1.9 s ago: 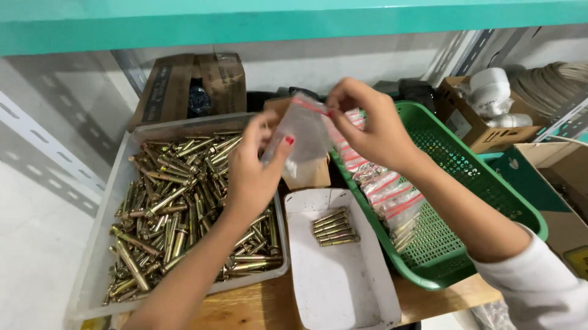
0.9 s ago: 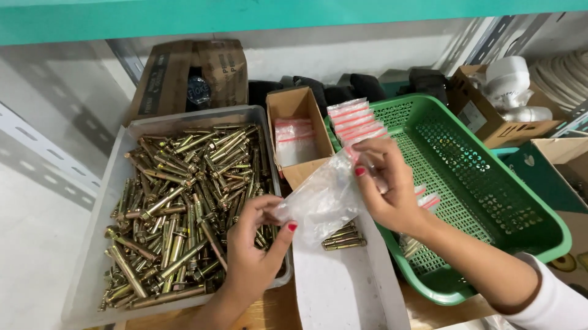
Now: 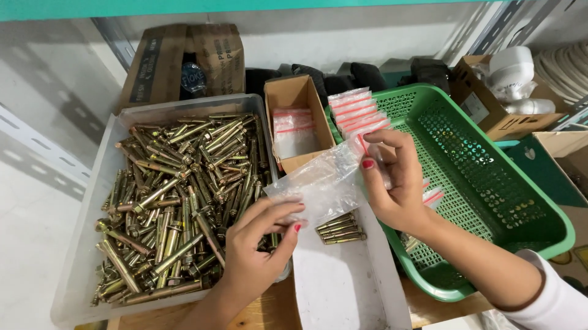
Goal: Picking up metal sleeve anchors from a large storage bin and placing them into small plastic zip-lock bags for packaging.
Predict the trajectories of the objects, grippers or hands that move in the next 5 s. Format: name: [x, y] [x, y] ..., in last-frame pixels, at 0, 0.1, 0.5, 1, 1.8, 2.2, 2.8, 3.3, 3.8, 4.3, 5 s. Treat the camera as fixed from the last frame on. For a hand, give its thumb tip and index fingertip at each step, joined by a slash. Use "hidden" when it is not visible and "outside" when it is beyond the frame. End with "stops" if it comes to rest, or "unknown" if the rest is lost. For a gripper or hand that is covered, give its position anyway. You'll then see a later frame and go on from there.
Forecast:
clear zip-lock bag with red strip: [322, 183] [322, 184] [320, 187] [317, 190] [316, 213] [317, 204] [303, 186] [265, 172] [252, 172] [269, 183] [291, 207]
brass-colored sleeve anchor: [345, 239] [345, 239] [345, 239] [345, 239] [345, 239] [345, 239] [345, 239] [345, 239] [349, 207] [355, 159] [329, 190]
left hand: [297, 225]/[302, 208] [296, 224]/[300, 205] [291, 228]/[292, 189] [298, 234]/[245, 164] [319, 203]/[323, 195] [316, 203]/[318, 186] [280, 215]/[282, 180] [237, 188]/[242, 149] [220, 187]/[239, 156] [234, 192]/[251, 158] [286, 231]/[296, 184]
right hand: [370, 158]/[368, 145] [371, 159]/[371, 143] [371, 158]/[372, 144] [357, 165]/[362, 149] [340, 193]/[334, 182] [339, 192]/[339, 191] [359, 171]/[373, 181] [367, 162]/[362, 166] [347, 247]/[328, 241] [360, 162]/[371, 139] [347, 187]/[351, 169]

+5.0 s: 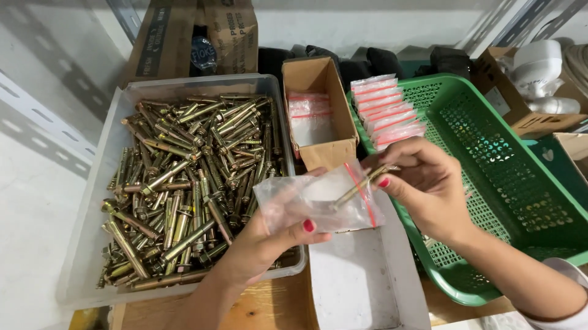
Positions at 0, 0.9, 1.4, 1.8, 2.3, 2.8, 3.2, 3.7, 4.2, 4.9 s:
clear zip-lock bag with red strip: [319, 201] [310, 194] [384, 191] [389, 201] [375, 210] [315, 189] [289, 177] [298, 186] [311, 188] [317, 195]
brass-colored sleeve anchor: [362, 185] [318, 216] [398, 219] [362, 214] [318, 208] [278, 203] [256, 207] [257, 201] [263, 202] [265, 198]
brass-colored sleeve anchor: [353, 227] [353, 227] [353, 227] [353, 227] [353, 227] [353, 227] [353, 227] [353, 252] [398, 150] [376, 165]
left hand: [315, 227]/[323, 175] [305, 207]/[317, 178] [327, 233]/[344, 217] [327, 238]/[333, 196] [330, 239]/[331, 192] [265, 181]/[280, 180] [243, 176]/[254, 165] [230, 176]/[274, 167] [281, 189]/[282, 174] [298, 199]/[288, 175]
right hand: [381, 182]/[385, 163] [352, 205]/[356, 194] [420, 180]/[417, 186] [407, 198]/[408, 201] [407, 213]/[398, 210] [409, 182]/[399, 152] [366, 226]/[362, 230] [374, 242]/[369, 252] [418, 147]/[405, 143] [392, 161]/[378, 157]

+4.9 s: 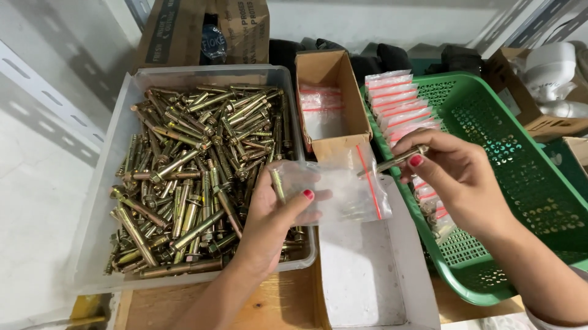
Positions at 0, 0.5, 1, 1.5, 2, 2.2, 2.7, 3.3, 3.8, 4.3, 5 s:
clear zip-lock bag with red strip: [331, 190] [330, 194] [325, 197] [337, 188] [343, 170] [345, 165] [299, 155] [314, 168] [314, 170] [317, 172] [318, 175]
brass-colored sleeve anchor: [279, 191] [284, 193] [285, 195] [305, 209] [325, 203] [304, 199] [261, 189] [273, 193] stops
brass-colored sleeve anchor: [393, 161] [365, 181] [347, 186] [349, 193] [336, 191] [334, 197] [276, 181] [279, 184] [280, 186] [285, 187] [286, 186]
brass-colored sleeve anchor: [359, 218] [359, 218] [359, 218] [359, 218] [359, 218] [359, 218] [359, 218] [359, 218] [349, 235] [385, 126] [387, 130]
left hand: [312, 194]/[302, 169] [323, 206]/[303, 166] [326, 209]/[303, 163] [320, 198]/[314, 170] [320, 199]/[322, 174] [320, 198]/[325, 185] [265, 171]/[275, 162] [257, 172]/[292, 159] [251, 173]/[291, 159] [250, 174]/[292, 161] [291, 186]/[292, 171]
right hand: [410, 158]/[395, 154] [377, 176]/[388, 171] [363, 197]/[358, 164] [375, 171]/[366, 156] [361, 148]/[348, 141] [366, 147]/[355, 139] [365, 159]/[372, 166] [368, 217]/[363, 220] [361, 235]/[358, 236] [390, 133]/[395, 98] [386, 140]/[413, 116]

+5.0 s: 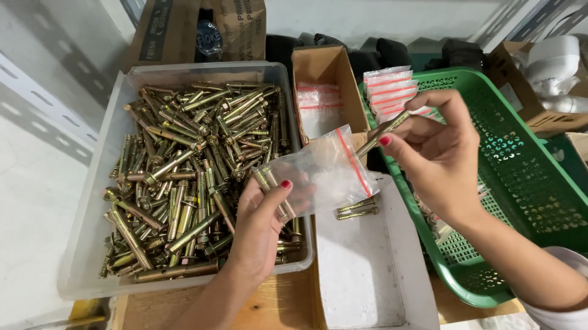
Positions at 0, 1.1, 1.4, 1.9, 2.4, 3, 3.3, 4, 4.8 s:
clear zip-lock bag with red strip: [315, 175] [308, 184] [314, 184] [335, 183] [359, 187] [312, 177] [318, 179] [321, 184] [321, 179]
brass-colored sleeve anchor: [270, 195] [267, 192] [270, 191] [298, 205] [328, 212] [279, 200] stops
brass-colored sleeve anchor: [278, 191] [276, 187] [278, 187] [307, 202] [334, 207] [285, 193] stops
brass-colored sleeve anchor: [383, 134] [334, 184] [334, 189] [341, 192] hidden [294, 188] [292, 190] [290, 196] [288, 194]
brass-colored sleeve anchor: [357, 214] [357, 214] [357, 214] [357, 214] [357, 214] [357, 214] [344, 215] [345, 221] [383, 182]
left hand: [288, 186]/[289, 170] [304, 193]/[291, 177] [305, 192]/[295, 175] [301, 190]/[316, 176] [326, 216]/[331, 197] [264, 170]/[297, 163] [256, 171]/[301, 163] [256, 171]/[305, 172] [260, 174]/[302, 169]
right hand: [385, 139]/[413, 114] [340, 190]/[343, 157] [351, 174]/[343, 161] [376, 159]/[378, 152] [413, 161]/[433, 152] [357, 194]/[374, 197] [366, 228]/[364, 224] [361, 225]/[346, 210] [382, 190]/[373, 182]

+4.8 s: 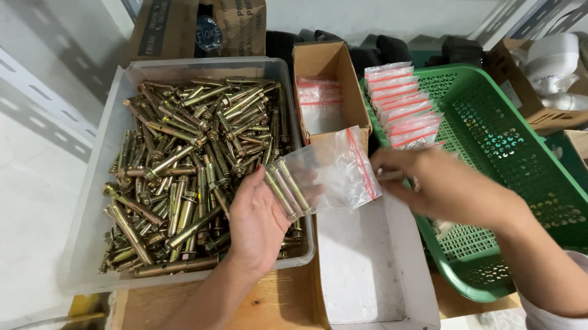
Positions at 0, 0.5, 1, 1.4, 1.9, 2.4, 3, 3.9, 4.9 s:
clear zip-lock bag with red strip: [323, 175] [323, 176] [326, 179] [323, 180] [328, 184] [319, 184] [331, 182] [374, 200] [300, 160]
brass-colored sleeve anchor: [279, 195] [280, 196] [279, 197] [277, 194] [283, 192] [276, 190] [290, 201] [351, 235] [260, 192]
brass-colored sleeve anchor: [288, 191] [287, 192] [288, 192] [286, 189] [292, 188] [285, 186] [300, 198] [356, 228] [268, 187]
brass-colored sleeve anchor: [296, 187] [293, 187] [296, 188] [296, 187] [302, 186] [295, 184] [308, 194] [361, 224] [277, 183]
brass-colored sleeve anchor: [391, 175] [406, 131] [382, 152] [361, 157] [355, 174] [348, 175] [343, 188] [374, 219] [286, 178]
left hand: [262, 170]/[304, 165] [267, 173]/[302, 166] [298, 187]/[298, 172] [306, 192]/[303, 171] [317, 202]/[312, 174] [315, 197]/[305, 177] [304, 191]/[317, 175] [343, 234]/[346, 214] [272, 172]/[279, 156]
right hand: [384, 186]/[374, 178] [415, 120]/[406, 127] [389, 141]/[397, 131] [371, 146]/[371, 147] [368, 162]/[379, 152] [353, 178]/[371, 157] [369, 165]/[352, 164] [432, 180]/[412, 178] [351, 227]/[353, 207]

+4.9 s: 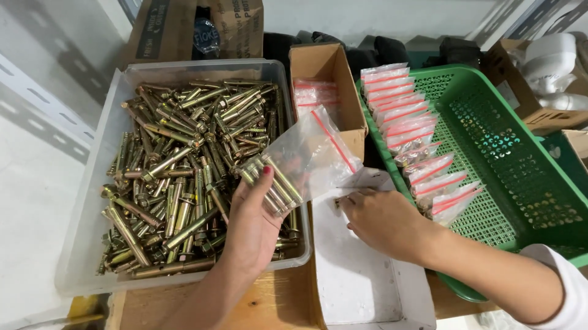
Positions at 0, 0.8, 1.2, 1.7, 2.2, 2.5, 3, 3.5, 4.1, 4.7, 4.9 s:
clear zip-lock bag with red strip: [299, 160] [311, 174] [311, 171] [318, 176] [322, 177] [319, 182] [317, 182] [322, 181] [371, 208] [358, 210] [360, 214]
brass-colored sleeve anchor: [259, 192] [268, 198] [265, 197] [271, 200] [272, 194] [275, 194] [275, 194] [283, 201] [306, 220] [333, 242] [346, 253]
brass-colored sleeve anchor: [267, 188] [277, 194] [273, 192] [278, 195] [281, 189] [284, 189] [284, 191] [291, 198] [313, 215] [338, 234] [350, 244]
brass-colored sleeve anchor: [276, 183] [286, 190] [282, 188] [286, 190] [291, 186] [293, 186] [293, 189] [300, 193] [320, 209] [342, 227] [353, 236]
brass-colored sleeve anchor: [284, 179] [294, 186] [289, 184] [294, 187] [301, 185] [302, 185] [303, 189] [308, 188] [326, 203] [347, 220] [357, 227]
brass-colored sleeve anchor: [344, 205] [347, 216] [392, 164] [389, 137] [354, 162] [344, 172] [324, 183] [331, 179] [342, 194] [355, 212] [361, 220]
left hand: [270, 173]/[278, 157] [252, 171]/[297, 163] [249, 171]/[289, 159] [257, 172]/[292, 163] [310, 195]/[302, 170] [316, 201]/[304, 171] [300, 186]/[302, 182] [289, 182]/[301, 168] [335, 220]/[338, 185] [328, 216]/[340, 208] [298, 204]/[353, 195]
right hand: [350, 227]/[352, 208] [365, 226]/[341, 221] [365, 160]/[375, 149] [403, 133]/[428, 124] [373, 152]/[384, 147] [366, 158]/[378, 154] [346, 179]/[331, 150] [363, 169]/[341, 145] [416, 188]/[393, 195] [395, 196]/[374, 191] [394, 170]/[373, 167]

